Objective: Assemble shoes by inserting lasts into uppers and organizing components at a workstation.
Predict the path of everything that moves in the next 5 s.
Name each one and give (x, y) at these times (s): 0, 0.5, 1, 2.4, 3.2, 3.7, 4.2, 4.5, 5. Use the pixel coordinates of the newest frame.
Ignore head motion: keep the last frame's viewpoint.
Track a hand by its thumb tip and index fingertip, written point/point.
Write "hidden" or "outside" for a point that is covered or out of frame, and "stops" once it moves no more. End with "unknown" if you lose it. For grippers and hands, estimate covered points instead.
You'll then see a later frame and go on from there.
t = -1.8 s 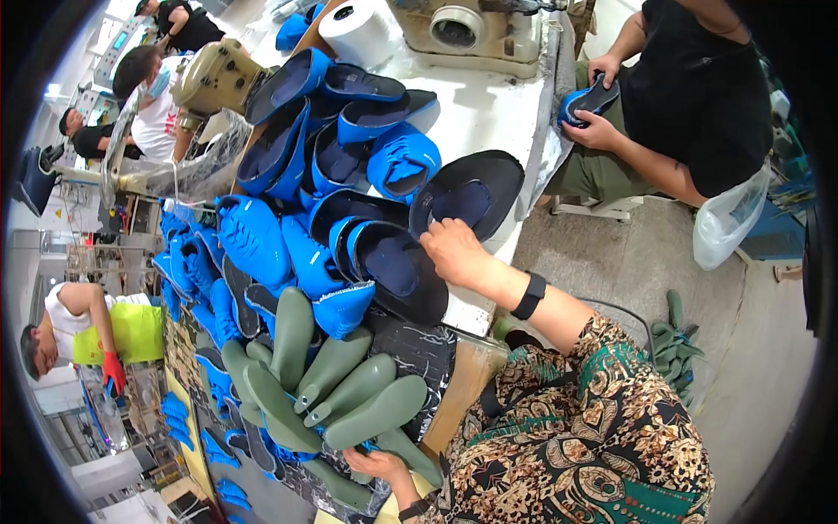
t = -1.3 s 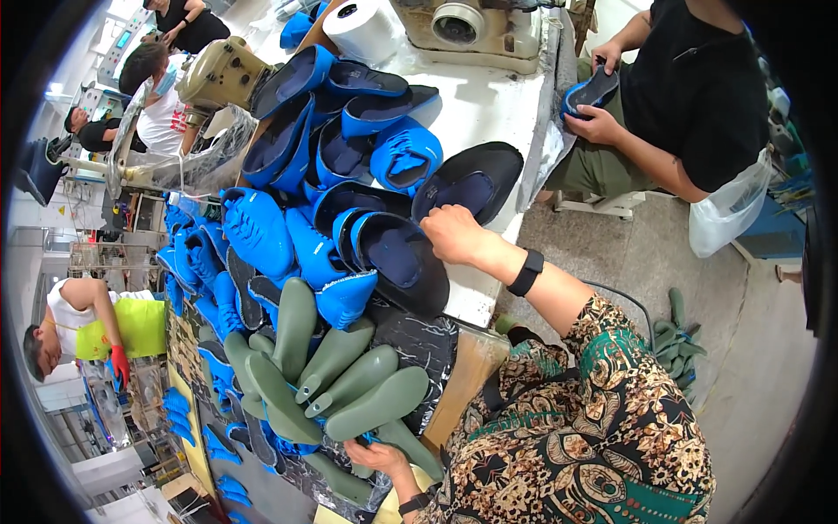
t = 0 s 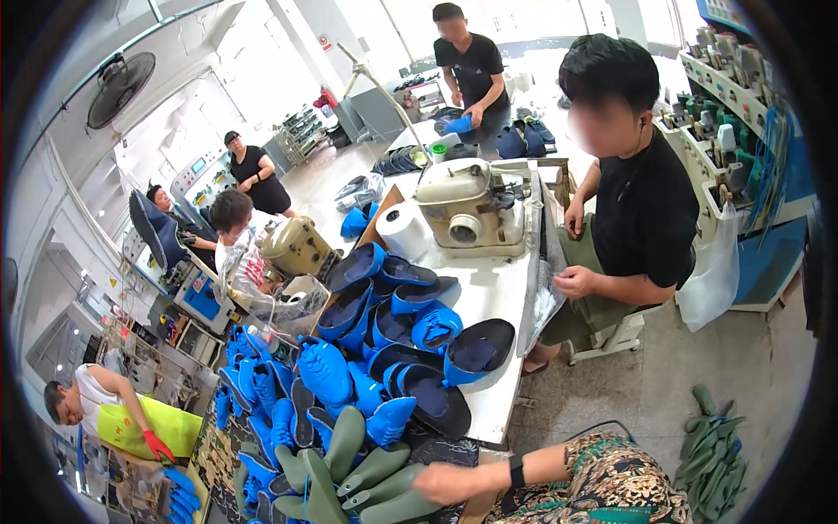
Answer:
right hand: (426, 496)/(421, 489) outside outside outside outside outside stops

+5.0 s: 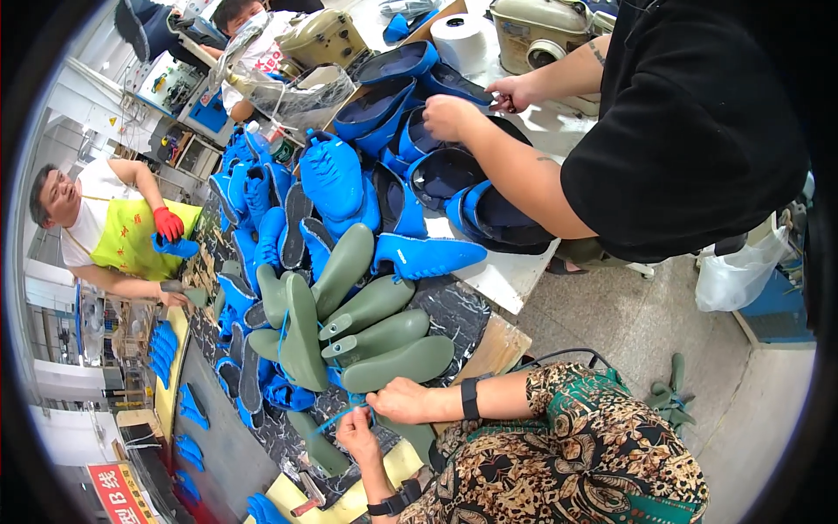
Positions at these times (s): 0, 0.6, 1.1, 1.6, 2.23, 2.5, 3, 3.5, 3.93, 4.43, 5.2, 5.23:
blue cord: (350, 409) (374, 397) (381, 394) (367, 390) (351, 400) (357, 393) (374, 393) (357, 404) (373, 397) (377, 394) (333, 383) (333, 387)
left hand: (355, 410)/(363, 409) (378, 413)/(377, 407) (412, 397)/(386, 384) (404, 398)/(390, 390) (366, 412)/(353, 405) (385, 397)/(373, 392) (381, 402)/(370, 396) (346, 417)/(354, 429) (376, 423)/(388, 432) (382, 419)/(393, 425) (322, 391)/(337, 397) (324, 393)/(338, 399)
right hand: (381, 407)/(381, 400) (400, 380)/(391, 376) (395, 393)/(395, 387) (388, 404)/(379, 396) (365, 413)/(376, 409) (374, 394)/(383, 398) (388, 385)/(388, 387) (391, 383)/(406, 395) (397, 397)/(401, 393) (396, 414)/(403, 400) (335, 382)/(350, 393) (333, 379)/(349, 390)

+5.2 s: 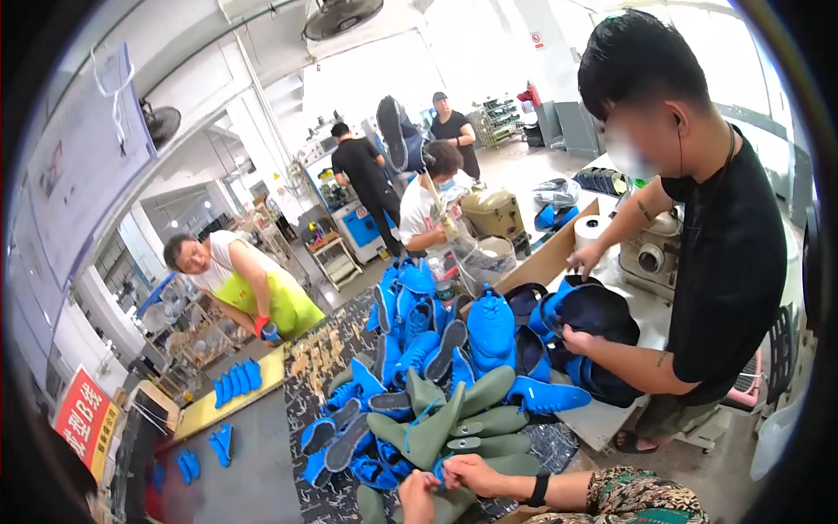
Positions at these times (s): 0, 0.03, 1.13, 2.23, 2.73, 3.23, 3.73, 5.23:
blue cord: (439, 469) (437, 472) (427, 478) (446, 472) (428, 475) (440, 476) (443, 472) (418, 433)
left hand: (421, 474)/(429, 485) (423, 476)/(430, 486) (369, 457)/(368, 463) (435, 477)/(439, 477) (347, 444)/(352, 445) (409, 460)/(416, 462) (477, 519)/(459, 496) (488, 515)/(459, 501)
right hand: (447, 466)/(454, 478) (446, 463)/(454, 476) (476, 490)/(492, 497) (456, 482)/(456, 498) (442, 513)/(452, 515) (488, 480)/(491, 485) (462, 471)/(461, 461) (434, 422)/(416, 416)

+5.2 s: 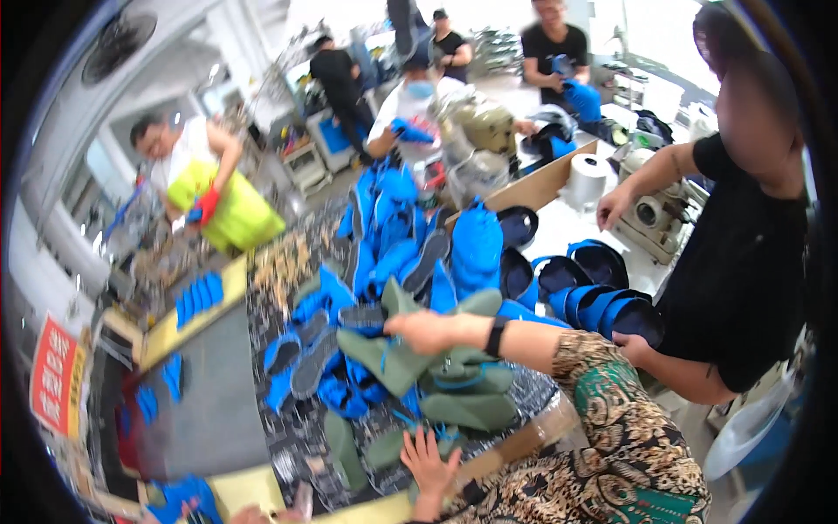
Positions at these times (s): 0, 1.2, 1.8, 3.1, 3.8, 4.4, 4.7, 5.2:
blue cord: (390, 354) (406, 361) (314, 341) (388, 415) (417, 451) (454, 429) (392, 439) (452, 442)
green shoe last: hidden hidden (371, 400) (371, 400) (371, 400) (371, 400) (371, 400) (339, 474)
green shoe last: (406, 367) (347, 382) (322, 381) (369, 361) stops
green shoe last: (363, 351) (389, 341) (344, 306) (367, 310) stops
left hand: (460, 450)/(430, 433) (377, 455)/(359, 443) (367, 442)/(347, 434) (245, 352)/(291, 396) (310, 496)/(348, 517) (401, 467)/(403, 466) (417, 453)/(398, 441) (389, 478)/(374, 467)
right hand: (408, 342)/(388, 333) (322, 325)/(337, 328) (271, 267)/(272, 263) (388, 431)/(374, 380) (424, 425)/(418, 437) (426, 383)/(427, 397) (379, 431)/(384, 434) (481, 452)/(487, 448)

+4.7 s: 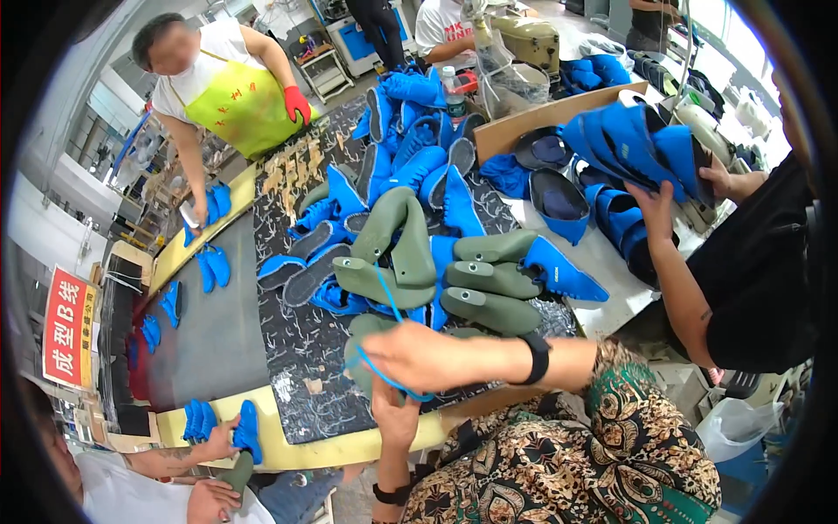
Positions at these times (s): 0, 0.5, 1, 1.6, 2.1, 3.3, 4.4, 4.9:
blue cord: (390, 373) (454, 376) (475, 365) (434, 359) (469, 416) (627, 485) hidden hidden
green shoe last: (367, 338) (335, 402) (326, 353) (324, 366) stops
left hand: (415, 387)/(397, 370) (385, 404)/(370, 392) (340, 373)/(314, 363) (380, 368)/(368, 356) (450, 406)/(446, 391) (629, 480)/(624, 480) unknown
right hand: (374, 371)/(380, 372) (482, 391)/(489, 389) (514, 352)/(522, 340) (437, 367)/(440, 352) (450, 398)/(456, 410) (622, 498)/(627, 474) unknown

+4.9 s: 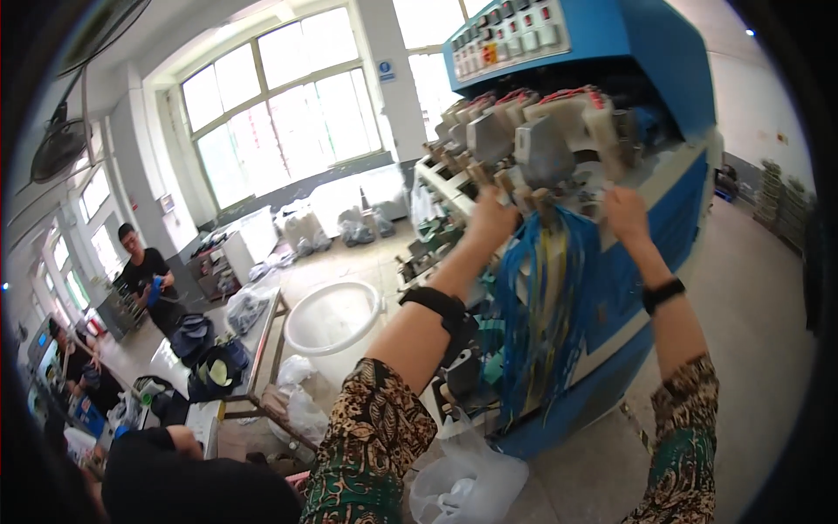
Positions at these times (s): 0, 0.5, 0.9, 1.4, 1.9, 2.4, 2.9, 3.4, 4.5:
left hand: (505, 205)/(499, 197) (421, 522)/(418, 516) outside unknown
right hand: (608, 192)/(611, 200) (564, 459)/(570, 443) outside unknown

